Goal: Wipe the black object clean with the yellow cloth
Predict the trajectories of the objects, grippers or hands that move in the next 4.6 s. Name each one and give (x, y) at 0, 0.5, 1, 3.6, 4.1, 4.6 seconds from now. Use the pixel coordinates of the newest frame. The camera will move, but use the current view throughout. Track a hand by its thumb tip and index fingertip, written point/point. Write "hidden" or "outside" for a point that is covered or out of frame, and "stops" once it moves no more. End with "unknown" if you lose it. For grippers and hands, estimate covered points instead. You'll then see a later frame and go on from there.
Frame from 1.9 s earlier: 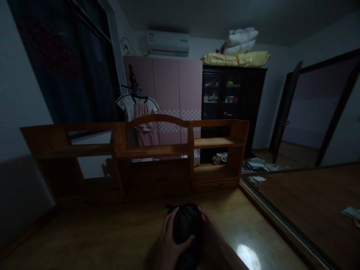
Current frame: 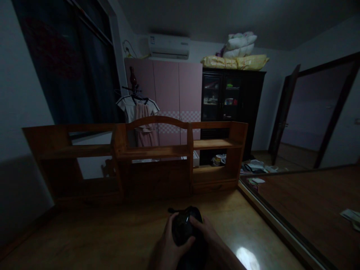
glossy black object: (186, 227) (186, 226) (185, 226) (178, 221) (181, 222) (181, 222)
yellow and dark gray cloth: (195, 249) (195, 250) (195, 249) (189, 232) (191, 237) (191, 237)
right hand: (191, 217)/(187, 219) (191, 221)/(188, 221) (191, 225)/(186, 225) (196, 231)/(189, 204) (192, 228)/(188, 203) (191, 226)/(189, 205)

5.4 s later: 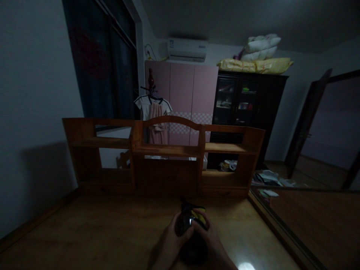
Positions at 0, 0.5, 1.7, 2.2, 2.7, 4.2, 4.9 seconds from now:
left hand: (192, 228)/(186, 213) (190, 226)/(183, 211) (190, 225)/(183, 210) (192, 232)/(182, 207) (188, 225)/(177, 208) stops
right hand: (195, 223)/(195, 211) (195, 229)/(195, 209) (195, 228)/(197, 208) (199, 227)/(197, 206) (203, 217)/(198, 204) stops

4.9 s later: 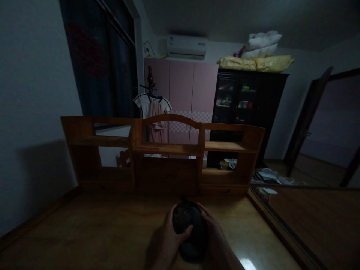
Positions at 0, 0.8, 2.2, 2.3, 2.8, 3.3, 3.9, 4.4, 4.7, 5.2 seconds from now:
glossy black object: (187, 221) (189, 225) (181, 218) (181, 217) (183, 219) (184, 219) (188, 222) (190, 225) (195, 226) (197, 225)
yellow and dark gray cloth: (199, 239) (200, 232) (193, 234) (193, 235) (195, 239) (199, 239) (200, 240) (201, 243) (201, 254) (201, 255)
left hand: (188, 225)/(177, 205) (192, 237)/(185, 209) (187, 221)/(174, 204) (187, 221)/(175, 204) (187, 222)/(175, 203) (187, 225)/(177, 203) (190, 234)/(181, 208) (194, 238)/(184, 207) (198, 245)/(190, 211) (195, 241)/(192, 210)
right hand: (204, 213)/(199, 203) (199, 216)/(195, 203) (194, 224)/(192, 208) (195, 224)/(192, 208) (200, 220)/(195, 207) (206, 214)/(201, 200) (204, 214)/(198, 202) (203, 215)/(196, 206) (207, 214)/(196, 208) (206, 213)/(198, 211)

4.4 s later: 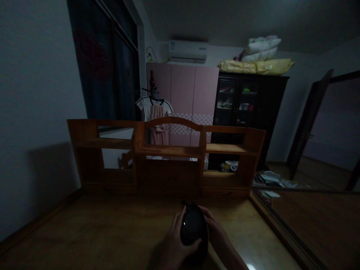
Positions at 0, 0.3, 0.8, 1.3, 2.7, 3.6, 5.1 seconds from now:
glossy black object: (192, 227) (196, 228) (198, 227) (199, 232) (190, 222) (188, 222) (192, 227)
yellow and dark gray cloth: (203, 245) (203, 255) (203, 257) (204, 260) (200, 236) (199, 243) (204, 239)
left hand: (195, 240)/(185, 209) (200, 248)/(192, 213) (197, 242)/(193, 212) (198, 246)/(194, 215) (189, 223)/(187, 210) (190, 227)/(188, 209) (195, 236)/(195, 218)

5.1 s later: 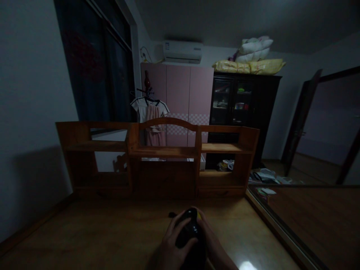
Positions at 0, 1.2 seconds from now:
yellow and dark gray cloth: (200, 240) (190, 229)
left hand: (191, 237)/(191, 219) (185, 223)/(185, 215)
right hand: (201, 218)/(194, 209) (192, 230)/(190, 211)

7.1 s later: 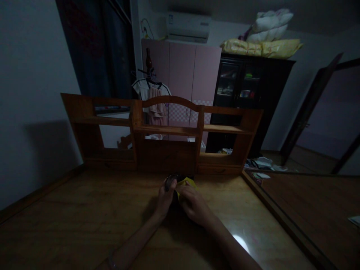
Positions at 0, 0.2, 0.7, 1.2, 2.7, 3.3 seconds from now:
right hand: (186, 203)/(175, 190) (183, 202)/(173, 190) (185, 209)/(175, 194) (183, 204)/(173, 188) (181, 210)/(173, 198) (180, 207)/(174, 197)

